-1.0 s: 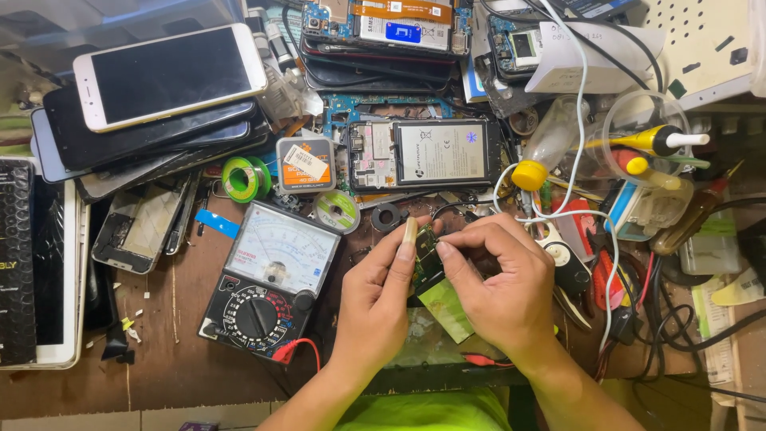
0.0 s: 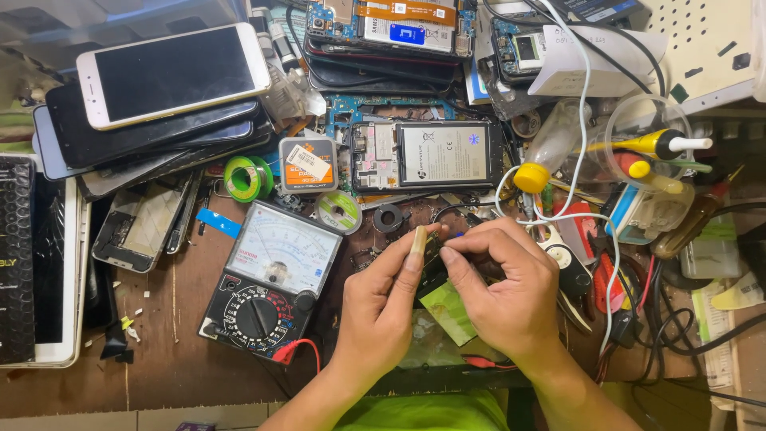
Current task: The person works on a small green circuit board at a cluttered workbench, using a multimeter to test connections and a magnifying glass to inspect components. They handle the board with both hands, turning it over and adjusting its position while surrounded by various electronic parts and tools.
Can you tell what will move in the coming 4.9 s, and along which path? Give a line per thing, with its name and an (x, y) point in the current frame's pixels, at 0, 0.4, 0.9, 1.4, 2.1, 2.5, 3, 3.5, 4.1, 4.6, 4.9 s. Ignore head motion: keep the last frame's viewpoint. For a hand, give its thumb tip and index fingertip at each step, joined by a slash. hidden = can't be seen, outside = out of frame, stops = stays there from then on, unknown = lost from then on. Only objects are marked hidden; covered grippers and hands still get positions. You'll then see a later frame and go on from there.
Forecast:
small green circuit board: (431, 257) (434, 258) (435, 258) (435, 262) (437, 265) (441, 263) (421, 255) (416, 263) (422, 275) (410, 314) (414, 321)
small reflective LCD panel: (451, 311) (450, 308) (449, 308) (450, 310) (453, 316) (460, 317) (466, 311) (524, 291) (563, 270) (569, 287) (567, 288)
left hand: (418, 257)/(438, 228) (421, 260)/(442, 233) (423, 260)/(445, 233) (423, 262)/(444, 235) (425, 266)/(448, 241) (429, 264)/(452, 239) (399, 245)/(416, 215) (396, 239)/(408, 209) (420, 258)/(406, 209) (430, 345)/(404, 273) (434, 356)/(408, 281)
right hand: (448, 249)/(451, 249) (453, 249)/(457, 249) (453, 250)/(456, 250) (451, 252)/(456, 254) (454, 254)/(459, 258) (460, 255)/(464, 257) (465, 251)/(467, 249) (537, 230)/(544, 223) (556, 200)/(578, 194) (556, 223)/(567, 202) (512, 275)/(518, 272)

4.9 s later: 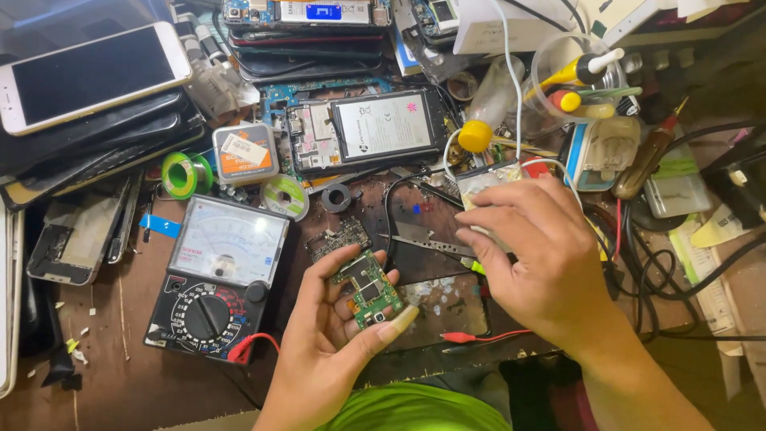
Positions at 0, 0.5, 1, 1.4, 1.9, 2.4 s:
small green circuit board: (369, 291) (365, 284) (358, 278) (356, 276) (359, 279) (384, 283)
small reflective LCD panel: (491, 192) (491, 192) (489, 197) (444, 160) (375, 110) (379, 112)
left hand: (392, 322)/(361, 252) (380, 308)/(357, 245) (369, 301)/(347, 242) (362, 300)/(351, 241) (377, 310)/(348, 242) (391, 304)/(377, 242)
right hand: (462, 225)/(465, 219) (575, 208)/(593, 193) (487, 233)/(526, 176) (480, 173)/(502, 125) (391, 123)/(393, 63) (514, 236)/(530, 197)

